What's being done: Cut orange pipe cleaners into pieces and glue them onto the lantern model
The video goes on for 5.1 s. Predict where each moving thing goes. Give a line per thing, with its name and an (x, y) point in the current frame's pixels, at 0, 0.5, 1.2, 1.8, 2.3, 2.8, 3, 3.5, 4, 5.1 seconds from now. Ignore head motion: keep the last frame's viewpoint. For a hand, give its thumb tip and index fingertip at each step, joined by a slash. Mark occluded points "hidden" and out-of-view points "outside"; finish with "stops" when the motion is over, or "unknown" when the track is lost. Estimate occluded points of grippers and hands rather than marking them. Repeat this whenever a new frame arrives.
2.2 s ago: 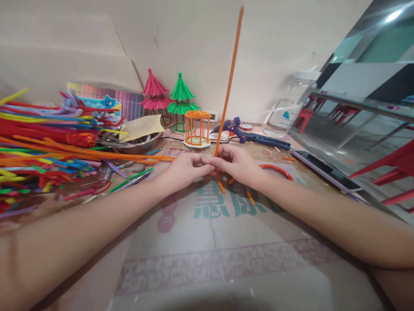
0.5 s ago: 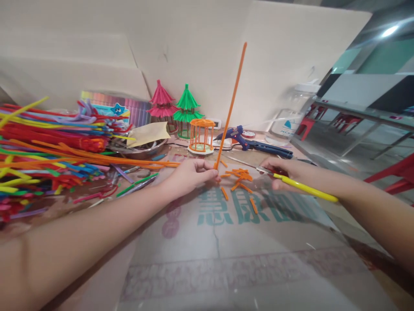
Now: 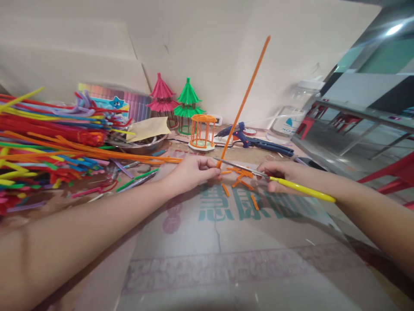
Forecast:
long orange pipe cleaner: (244, 102) (244, 103) (245, 102) (248, 101) (245, 105) (245, 106) (241, 104) (248, 99) (242, 106) (219, 149)
left hand: (223, 173)/(220, 177) (224, 174)/(220, 177) (224, 173)/(220, 177) (224, 174)/(220, 177) (223, 174)/(220, 177) (224, 173)/(220, 177) (224, 174)/(220, 177) (224, 174)/(221, 177) (224, 173)/(220, 177) (214, 161)/(214, 155)

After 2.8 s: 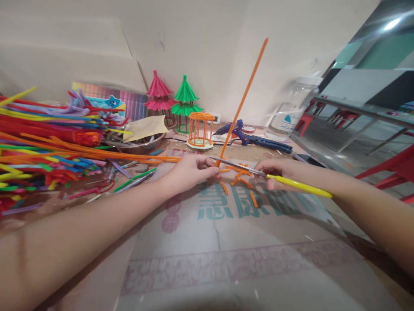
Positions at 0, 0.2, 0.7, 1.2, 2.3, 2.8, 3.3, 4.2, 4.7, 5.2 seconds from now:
long orange pipe cleaner: (242, 103) (239, 101) (245, 96) (239, 103) (217, 148) (217, 148) (218, 153) (231, 101) (243, 106) (237, 111)
left hand: (222, 172)/(218, 176) (222, 172)/(218, 176) (222, 172)/(219, 175) (222, 172)/(218, 175) (212, 160)/(212, 153) (213, 159)/(212, 157) (215, 162)/(212, 162) (219, 165)/(219, 162) (217, 164)/(216, 163) (218, 162)/(216, 168)
right hand: (262, 190)/(254, 182) (262, 190)/(255, 182) (263, 191)/(257, 184) (261, 189)/(255, 183) (269, 188)/(262, 178) (241, 156)/(248, 165) (217, 153)/(223, 155) (217, 151)/(221, 156) (214, 153)/(218, 151) (215, 154)/(221, 158)

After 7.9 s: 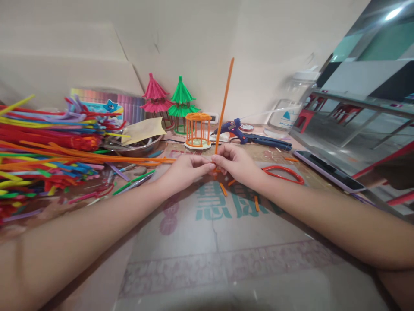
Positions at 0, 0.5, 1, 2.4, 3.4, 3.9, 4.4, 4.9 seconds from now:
long orange pipe cleaner: (224, 110) (210, 115) (220, 109) (217, 112) (217, 113) (223, 111) (224, 108) (219, 110)

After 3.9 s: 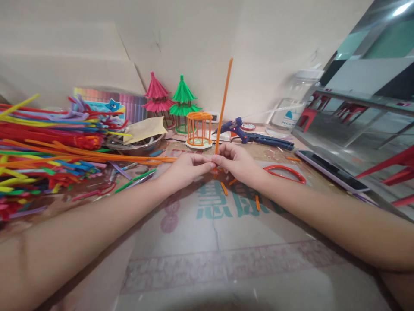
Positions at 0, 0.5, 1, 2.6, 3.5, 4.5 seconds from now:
long orange pipe cleaner: (224, 110) (225, 107) (220, 109) (217, 119) (230, 110) (227, 120)
left hand: (218, 166)/(218, 171) (217, 167)/(218, 171) (217, 169)/(218, 173) (218, 169)/(216, 175) (220, 173)/(217, 177) (221, 174)/(219, 179)

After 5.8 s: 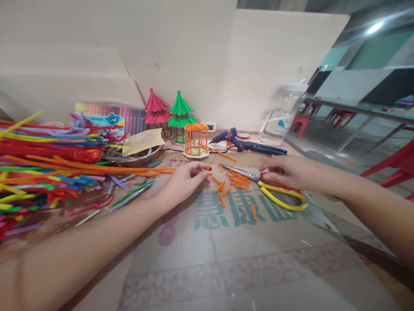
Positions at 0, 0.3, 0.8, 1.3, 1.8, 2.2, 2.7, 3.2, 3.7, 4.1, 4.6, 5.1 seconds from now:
long orange pipe cleaner: (223, 155) (223, 155) (220, 148) (235, 132) (220, 132) stops
left hand: (212, 173)/(211, 172) (212, 169)/(207, 172) (211, 170)/(210, 175) (212, 175)/(213, 176) (215, 178)/(215, 182) (215, 178)/(216, 183) (216, 181)/(216, 186) stops
right hand: (263, 178)/(261, 176) (238, 162)/(238, 163) (232, 161)/(234, 162) (211, 170)/(213, 169) (211, 171)/(216, 172) (212, 169)/(219, 172) (211, 171)/(220, 173) stops

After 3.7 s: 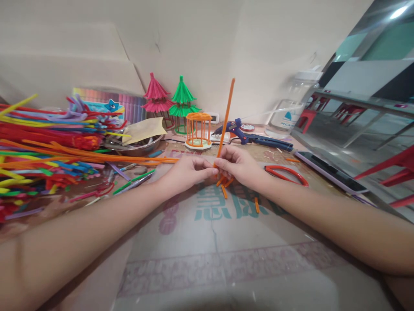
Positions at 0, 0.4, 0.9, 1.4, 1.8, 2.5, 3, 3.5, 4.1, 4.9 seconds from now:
long orange pipe cleaner: (225, 121) (226, 121) (226, 122) (225, 122) (216, 124) (220, 129) (221, 124) (221, 124) (221, 123) (220, 120)

